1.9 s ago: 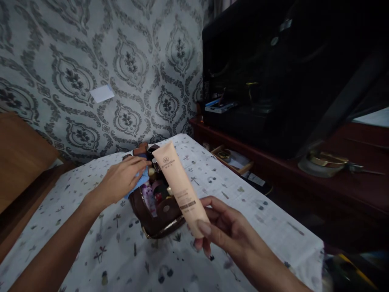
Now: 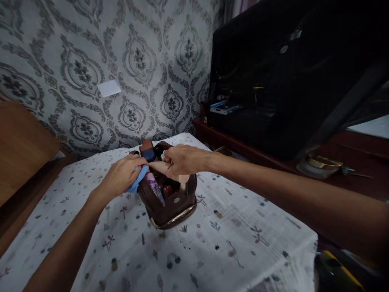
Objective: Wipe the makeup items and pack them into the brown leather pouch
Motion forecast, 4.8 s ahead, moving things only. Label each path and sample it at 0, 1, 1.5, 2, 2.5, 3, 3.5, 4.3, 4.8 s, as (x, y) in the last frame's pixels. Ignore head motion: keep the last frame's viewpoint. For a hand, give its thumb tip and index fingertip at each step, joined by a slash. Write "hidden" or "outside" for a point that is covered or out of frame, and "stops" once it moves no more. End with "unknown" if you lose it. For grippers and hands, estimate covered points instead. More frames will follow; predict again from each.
beige cosmetic tube: (163, 168) (186, 161) (188, 160) (191, 158) (185, 159) (179, 160) (182, 158) (186, 156) (191, 155)
blue wiping cloth: (138, 178) (138, 165) (136, 165) (135, 163) (133, 166) (134, 165) (135, 165) hidden hidden
left hand: (144, 165)/(149, 169) (153, 162)/(154, 148) (151, 161)/(153, 149) (150, 160)/(151, 151) (151, 160)/(149, 152) unknown
right hand: (167, 177)/(168, 168) (189, 157)/(190, 155) (191, 155)/(192, 155) (192, 153)/(194, 157) (187, 155)/(188, 156) (181, 155)/(183, 156) (184, 153)/(186, 155) (190, 151)/(190, 152) (194, 150)/(193, 150)

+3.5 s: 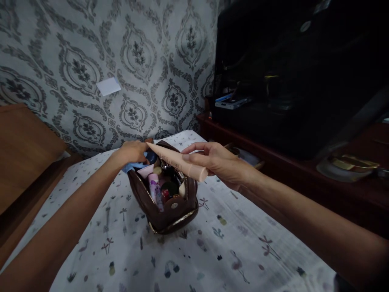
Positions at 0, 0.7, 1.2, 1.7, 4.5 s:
beige cosmetic tube: (177, 161) (183, 159) (189, 157) (188, 157) (186, 159)
blue wiping cloth: (132, 166) hidden hidden (141, 168) (139, 165)
small gold-capped bottle: (157, 171) hidden hidden (157, 157) (158, 168)
right hand: (180, 156)/(183, 157) (186, 154)/(187, 154) (191, 152)/(191, 152) (190, 153)/(191, 152) (187, 155)/(190, 155)

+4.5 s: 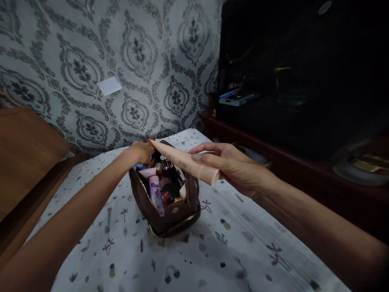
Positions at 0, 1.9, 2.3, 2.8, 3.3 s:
beige cosmetic tube: (185, 162) (155, 169) (155, 170) (158, 180) (158, 180)
blue wiping cloth: (140, 165) (136, 174) (136, 172) (113, 166) hidden
left hand: (148, 163)/(155, 150) (144, 167)/(151, 168) (146, 161)/(148, 162) (104, 147)/(110, 147) (132, 162)/(137, 153)
right hand: (186, 157)/(190, 156) (157, 181)/(160, 167) (160, 185)/(153, 166) (167, 155)/(167, 143) (160, 156)/(163, 148)

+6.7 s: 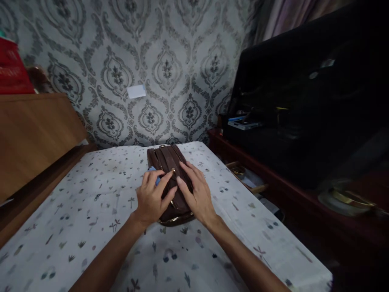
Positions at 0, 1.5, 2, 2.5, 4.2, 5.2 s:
blue wiping cloth: (154, 174) (103, 187) (104, 186) (109, 188) stops
left hand: (174, 185)/(173, 173) (122, 188)/(121, 183) (115, 186)/(116, 182) (140, 168)/(142, 168) (160, 144)/(157, 144) unknown

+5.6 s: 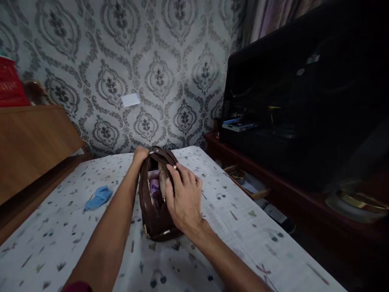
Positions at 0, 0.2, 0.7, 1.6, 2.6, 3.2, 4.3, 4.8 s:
left hand: (152, 146)/(149, 145) (149, 149)/(148, 147) (150, 160)/(152, 161) (146, 156)/(149, 157) (142, 153)/(150, 156) (145, 151)/(144, 153) unknown

